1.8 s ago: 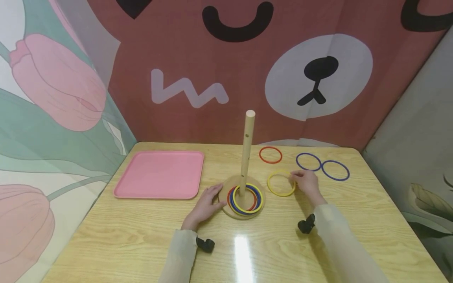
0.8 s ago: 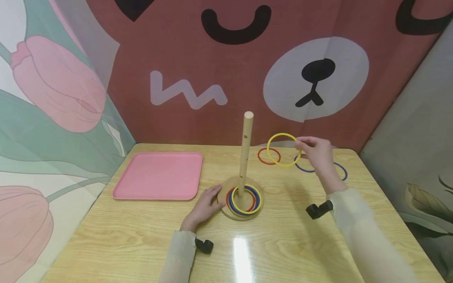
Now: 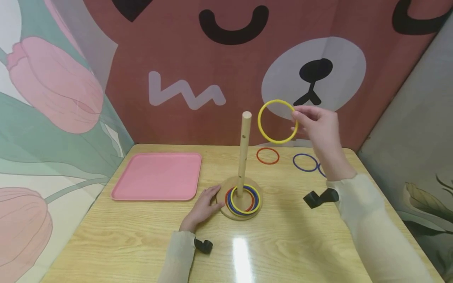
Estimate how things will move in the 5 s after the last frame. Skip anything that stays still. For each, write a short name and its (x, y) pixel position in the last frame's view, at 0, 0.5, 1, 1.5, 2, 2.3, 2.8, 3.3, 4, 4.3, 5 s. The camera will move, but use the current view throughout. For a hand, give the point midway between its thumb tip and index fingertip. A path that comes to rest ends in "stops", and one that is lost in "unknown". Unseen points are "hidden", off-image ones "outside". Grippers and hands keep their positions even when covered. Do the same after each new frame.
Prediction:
yellow plastic ring: (278, 122) (267, 121) (259, 126) (259, 130) (251, 131) (251, 137) (251, 152) (250, 166) (246, 187) (246, 193) (247, 198)
right hand: (294, 110) (282, 109) (273, 114) (266, 121) (264, 120) (264, 126) (264, 143) (263, 156) (257, 175) (257, 181) (259, 188)

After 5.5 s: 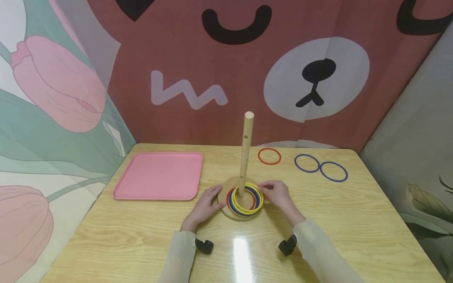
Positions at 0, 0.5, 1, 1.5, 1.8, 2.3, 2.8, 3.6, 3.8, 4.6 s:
red plastic ring: (270, 156) (270, 156) (270, 156) (270, 156) (270, 156) (269, 156) (268, 162) (272, 169) (272, 169) (274, 151)
right hand: (261, 188) (273, 182) (285, 173) (284, 165) (284, 162) (280, 161) (282, 165) (283, 167) (284, 166) (290, 147)

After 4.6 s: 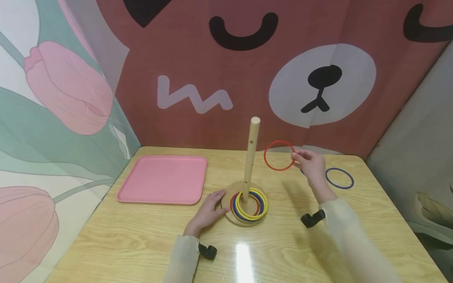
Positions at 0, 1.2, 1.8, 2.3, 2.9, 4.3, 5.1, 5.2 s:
red plastic ring: (280, 156) (272, 122) (253, 150) (249, 177) (250, 194) (254, 201) stops
right hand: (295, 152) (290, 118) (270, 145) (264, 172) (265, 188) (276, 192) (321, 180) (324, 180)

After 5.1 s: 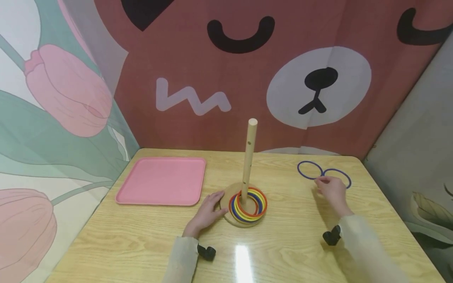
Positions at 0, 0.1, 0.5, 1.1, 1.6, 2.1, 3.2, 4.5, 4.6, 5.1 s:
blue plastic ring: (337, 178) (337, 178) (337, 178) (339, 179) (333, 184) (330, 190) (324, 179) (294, 139) (287, 136) (257, 130)
right hand: (318, 181) (322, 181) (343, 178) (351, 184) (350, 187) (347, 193) (337, 179) (312, 134) (305, 131) (276, 125)

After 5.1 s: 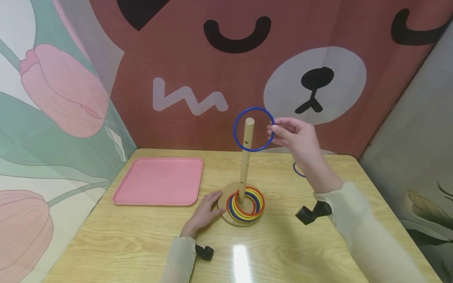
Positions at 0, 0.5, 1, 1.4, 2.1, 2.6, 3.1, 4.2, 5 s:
blue plastic ring: (254, 129) (249, 143) (249, 173) (251, 191) (251, 198) stops
right hand: (273, 125) (266, 139) (265, 169) (265, 186) (271, 190) (288, 183) (311, 174) (313, 170) (310, 169)

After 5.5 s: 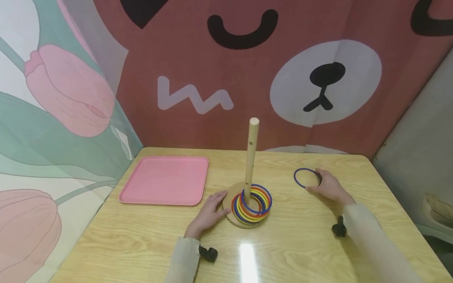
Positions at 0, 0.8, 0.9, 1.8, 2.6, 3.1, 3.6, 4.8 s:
blue plastic ring: (308, 178) (307, 184) (307, 183) (311, 183) (309, 138) (275, 122) (260, 145) (258, 196)
right hand: (313, 179) (314, 184) (315, 184) (322, 176) (322, 128) (289, 111) (273, 134) (267, 187)

